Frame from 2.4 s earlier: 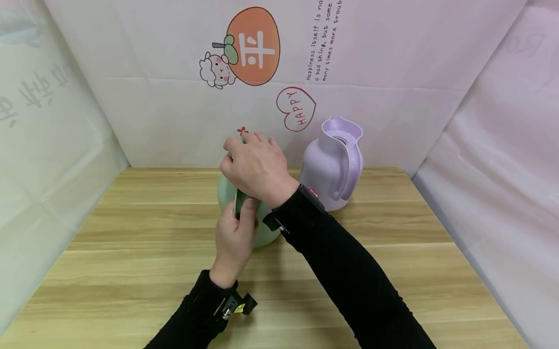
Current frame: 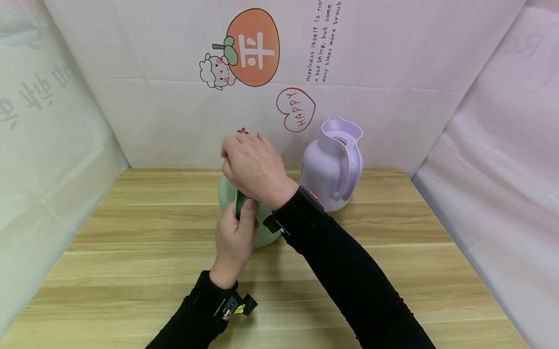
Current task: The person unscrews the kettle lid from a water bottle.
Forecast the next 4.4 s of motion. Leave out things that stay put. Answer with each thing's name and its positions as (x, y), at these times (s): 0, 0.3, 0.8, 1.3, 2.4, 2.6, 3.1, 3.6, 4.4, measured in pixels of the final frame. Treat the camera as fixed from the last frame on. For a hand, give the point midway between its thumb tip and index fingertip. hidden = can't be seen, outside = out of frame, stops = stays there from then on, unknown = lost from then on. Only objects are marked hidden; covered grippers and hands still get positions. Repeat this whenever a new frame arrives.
right hand: (235, 158) (234, 158) (231, 155) (225, 143) (233, 151) (232, 151) (231, 153) (224, 158) (225, 165)

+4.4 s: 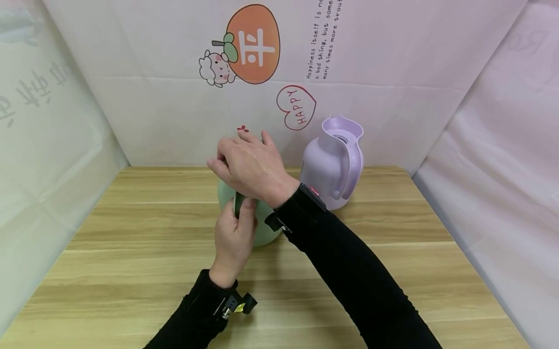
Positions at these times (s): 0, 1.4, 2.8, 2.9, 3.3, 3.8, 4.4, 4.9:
right hand: (224, 164) (233, 168) (236, 151) (236, 151) (236, 151) (236, 151) (238, 154) (238, 157)

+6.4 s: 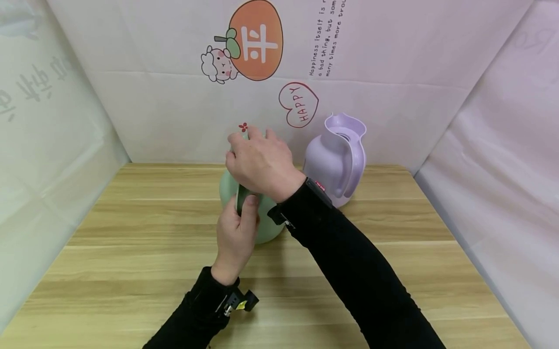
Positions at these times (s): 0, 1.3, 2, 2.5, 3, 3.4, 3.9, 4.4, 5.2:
right hand: (238, 149) (238, 152) (239, 153) (237, 154) (237, 155) (239, 157) (230, 140) (235, 141) (241, 153)

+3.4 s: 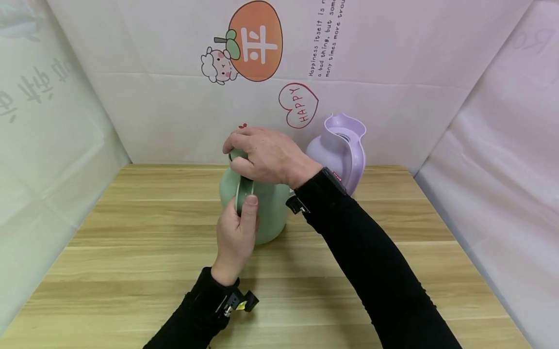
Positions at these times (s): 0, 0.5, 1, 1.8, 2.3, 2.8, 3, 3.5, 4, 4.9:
right hand: (239, 157) (230, 141) (235, 141) (241, 154) (241, 151) (240, 153) (239, 152) (238, 153) stops

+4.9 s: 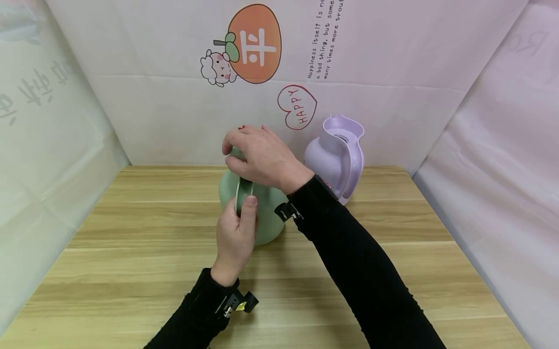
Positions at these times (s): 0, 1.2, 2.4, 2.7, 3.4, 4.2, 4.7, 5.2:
right hand: (235, 156) (229, 134) (243, 156) (242, 154) (241, 153) (234, 146) (231, 145) (229, 150)

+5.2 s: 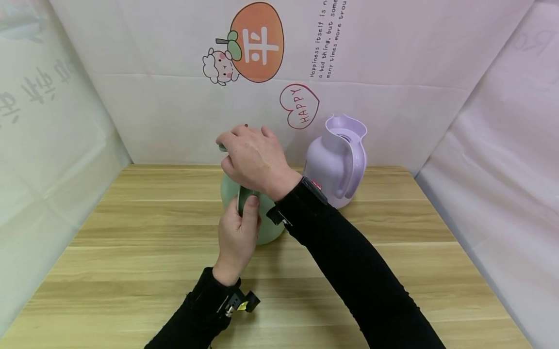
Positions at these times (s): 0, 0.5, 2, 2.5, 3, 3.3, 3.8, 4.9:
right hand: (231, 149) (231, 153) (238, 166) (240, 168) (242, 169) (244, 169) (239, 165) (244, 148)

